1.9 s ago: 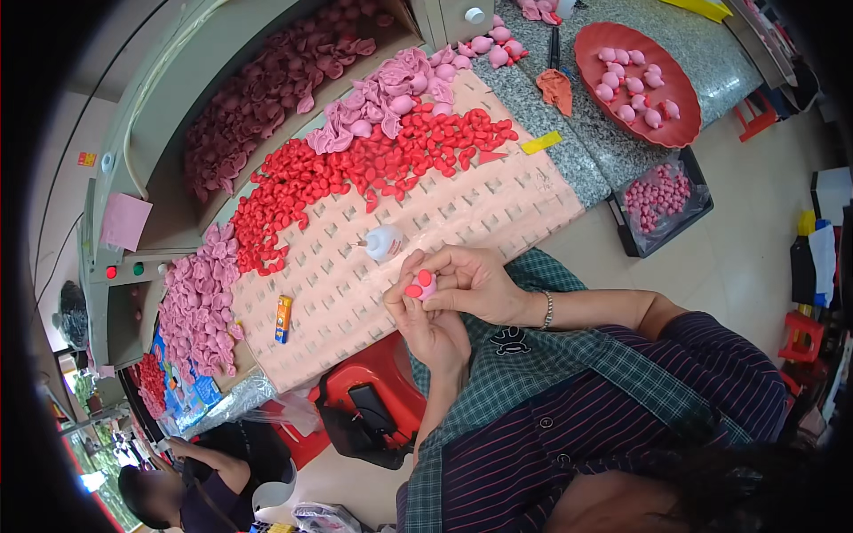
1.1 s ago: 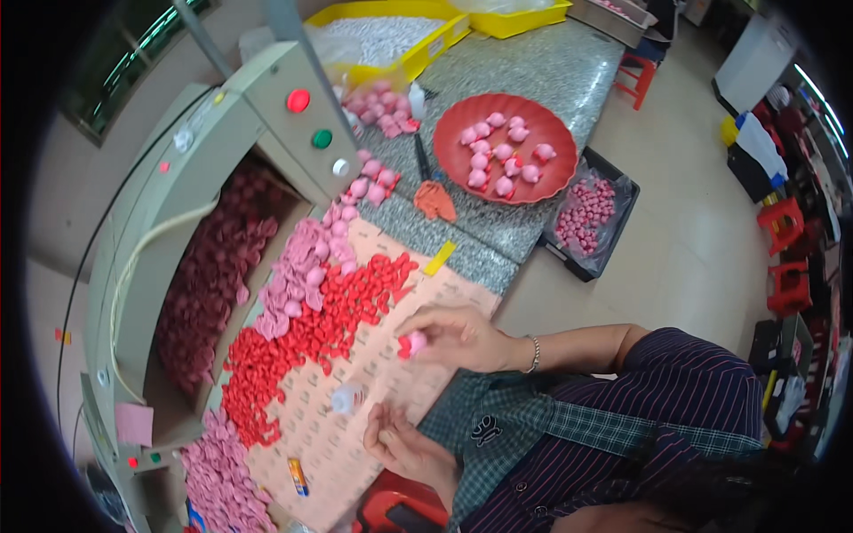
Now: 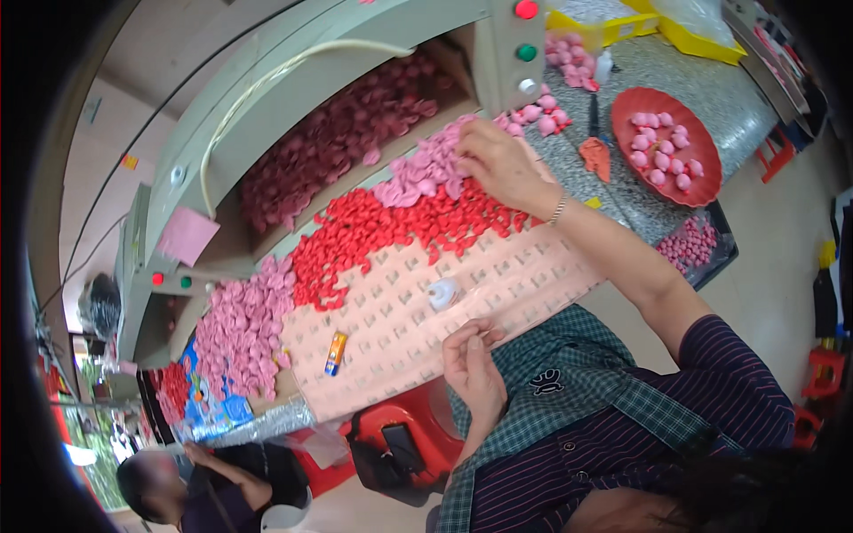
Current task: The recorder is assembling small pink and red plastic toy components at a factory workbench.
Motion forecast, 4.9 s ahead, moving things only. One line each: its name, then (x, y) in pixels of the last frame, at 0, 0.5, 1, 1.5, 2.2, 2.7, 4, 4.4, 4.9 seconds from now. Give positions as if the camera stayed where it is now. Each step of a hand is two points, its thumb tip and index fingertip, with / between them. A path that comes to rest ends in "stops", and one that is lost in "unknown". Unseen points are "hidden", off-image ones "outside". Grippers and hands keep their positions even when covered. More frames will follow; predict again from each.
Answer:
pink toy shell half: hidden (523, 282) (508, 299) (514, 309) (478, 339) (480, 337) (486, 329) stops
red plastic toy feet: hidden hidden (381, 296) (403, 306) (463, 345) (463, 349) (475, 339) stops
left hand: (473, 339)/(470, 327) (377, 295)/(367, 284) (388, 299)/(384, 291) (406, 319)/(404, 312) (466, 350)/(456, 322) (461, 351)/(457, 329) (491, 352)/(474, 335) stops
right hand: (465, 162)/(466, 151) (530, 290)/(530, 281) (519, 305)/(515, 296) (521, 307)/(512, 299) (481, 340)/(469, 331) (483, 340)/(475, 332) (490, 339)/(477, 333) (496, 333)/(486, 341) (488, 342)/(479, 337)

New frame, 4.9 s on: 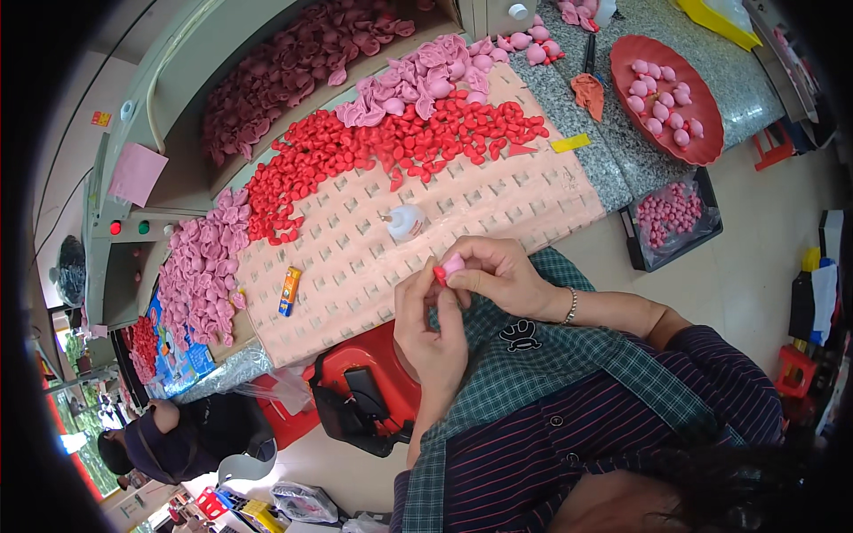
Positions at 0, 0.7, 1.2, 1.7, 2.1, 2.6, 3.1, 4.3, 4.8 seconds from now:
pink toy shell half: (453, 265) (447, 274) (451, 281) (435, 279) (464, 274) (449, 277) (447, 284) (453, 277) (453, 270)
red plastic toy feet: (440, 274) (437, 286) (438, 289) (421, 285) (448, 278) (433, 280) (434, 287) (445, 291) (453, 286)
left hand: (454, 291)/(434, 263) (451, 297)/(419, 277) (446, 291)/(427, 270) (429, 288)/(420, 271) (455, 284)/(445, 265) (435, 286)/(428, 264) (431, 294)/(436, 272) (437, 294)/(433, 274) (435, 289)/(438, 266)
right hand: (453, 279)/(443, 273) (462, 284)/(438, 268) (459, 287)/(440, 271) (450, 290)/(430, 270) (479, 282)/(454, 262) (466, 297)/(433, 263) (465, 303)/(434, 269) (465, 294)/(435, 261) (461, 279)/(433, 250)

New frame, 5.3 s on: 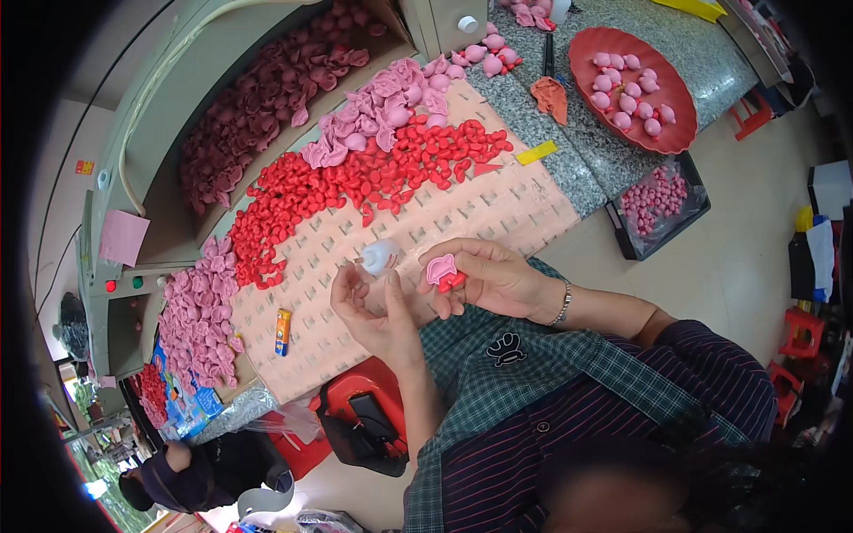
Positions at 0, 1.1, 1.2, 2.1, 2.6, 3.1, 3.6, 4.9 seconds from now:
pink toy shell half: (440, 268) (432, 265) (429, 266) (428, 274) stops
white glue bottle: (377, 257) (368, 319) (367, 321) (375, 333) (375, 332) (372, 334) (368, 335) (371, 345)
left hand: (385, 277)/(348, 270) (360, 331)/(369, 288) (356, 333)/(370, 291) (366, 331)/(368, 311) (371, 328)/(367, 314) (367, 328)/(363, 313) (363, 326)/(358, 314) (375, 334)/(358, 329)
right hand: (462, 255)/(424, 258) (452, 251)/(415, 256) (450, 254)/(413, 258) (446, 263)/(411, 265) (446, 265)/(409, 268) (445, 266)/(414, 275) stops

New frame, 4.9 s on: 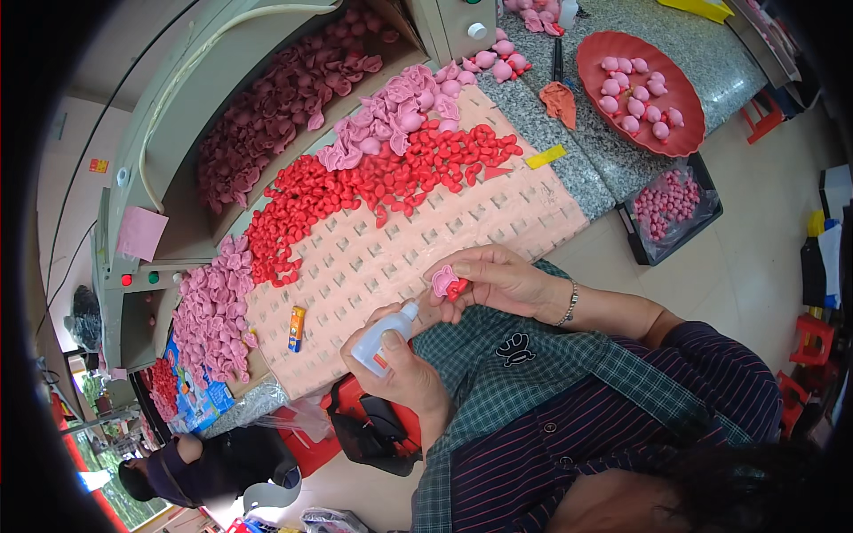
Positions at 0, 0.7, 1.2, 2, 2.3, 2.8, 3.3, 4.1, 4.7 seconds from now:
pink toy shell half: (444, 278) (441, 274) (442, 269) (448, 263) (448, 264) (449, 258) (442, 257) stops
red plastic toy feet: (456, 288) (452, 285) (453, 281) (459, 274) (459, 276) (458, 270) (447, 271) stops
white glue bottle: (382, 340) (394, 347) (399, 348) (408, 341) (408, 340) (393, 341) (390, 335) stops
left hand: (386, 330)/(370, 325) (405, 331)/(380, 332) (411, 329)/(383, 333) (421, 323)/(393, 326) (423, 322)/(393, 324) (393, 335)/(379, 327) (391, 330)/(377, 321) (396, 323)/(379, 317) (388, 323)/(376, 318)
right hand: (458, 265)/(429, 278) (459, 262)/(427, 270) (462, 256)/(429, 262) (467, 247)/(427, 256) (466, 249)/(429, 256) (469, 249)/(430, 247) (463, 253)/(426, 243) stops

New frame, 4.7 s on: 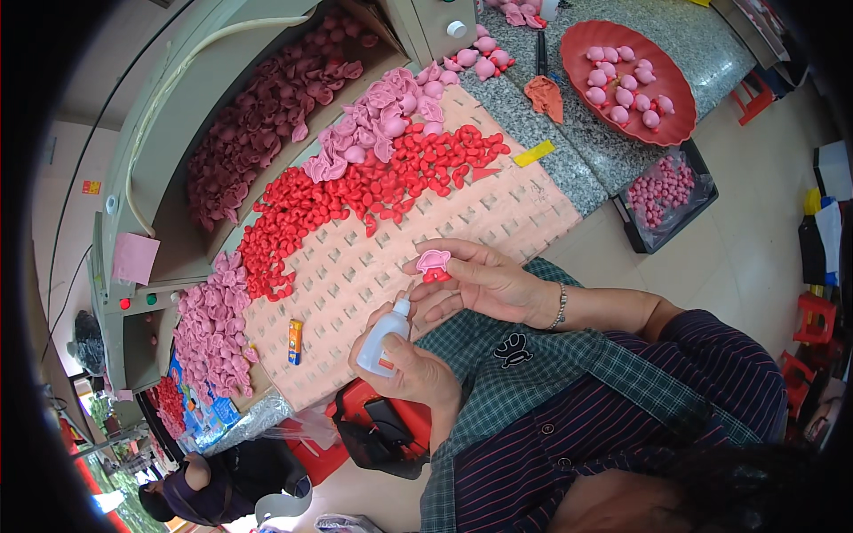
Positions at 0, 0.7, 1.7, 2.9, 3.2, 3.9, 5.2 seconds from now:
white glue bottle: (384, 341) (389, 339) (400, 330) (405, 337) (406, 335) (400, 332) (405, 343)
left hand: (383, 334)/(372, 329) (385, 338)/(376, 325) (401, 324)/(386, 314) (413, 327)/(387, 321) (414, 324)/(389, 320) (404, 325)/(385, 317) (412, 335)/(388, 330)

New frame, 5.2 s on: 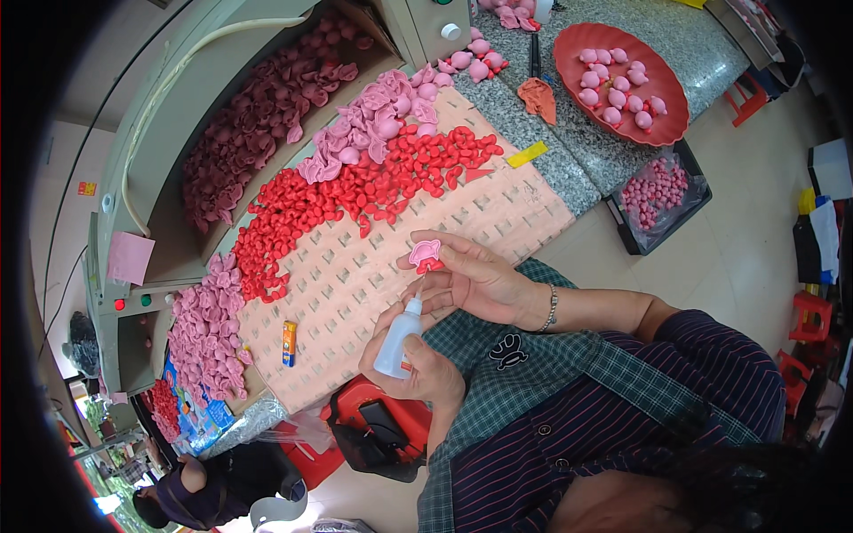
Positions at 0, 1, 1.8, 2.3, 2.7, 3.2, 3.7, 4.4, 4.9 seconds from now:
pink toy shell half: (425, 251) (424, 251) (432, 253) (440, 252) (434, 255) (435, 252) (432, 254) (428, 269) (421, 288)
red plastic toy feet: (429, 265) (429, 265) (439, 266) (447, 265) (441, 268) (443, 266) (441, 267) (437, 280) (433, 300)
white glue bottle: (399, 342) (355, 338) (356, 274) stops
rounded pink toy shell half: hidden hidden hidden hidden hidden (332, 287) (386, 311) (390, 313) (393, 317)
left hand: (406, 335)/(382, 331) (353, 337)/(345, 321) (381, 275)/(337, 262) (228, 294)/(214, 274) (225, 296)/(216, 286) (334, 293)/(326, 280) (390, 323)/(377, 318) (396, 327)/(373, 313) (395, 333)/(382, 310)
right hand: (445, 246)/(412, 235) (446, 246)/(413, 233) (452, 244)/(419, 235) (458, 243)/(426, 235) (455, 245)/(422, 237) (459, 242)/(423, 236) (456, 240)/(418, 237) (450, 254)/(412, 252) (440, 273)/(406, 282)

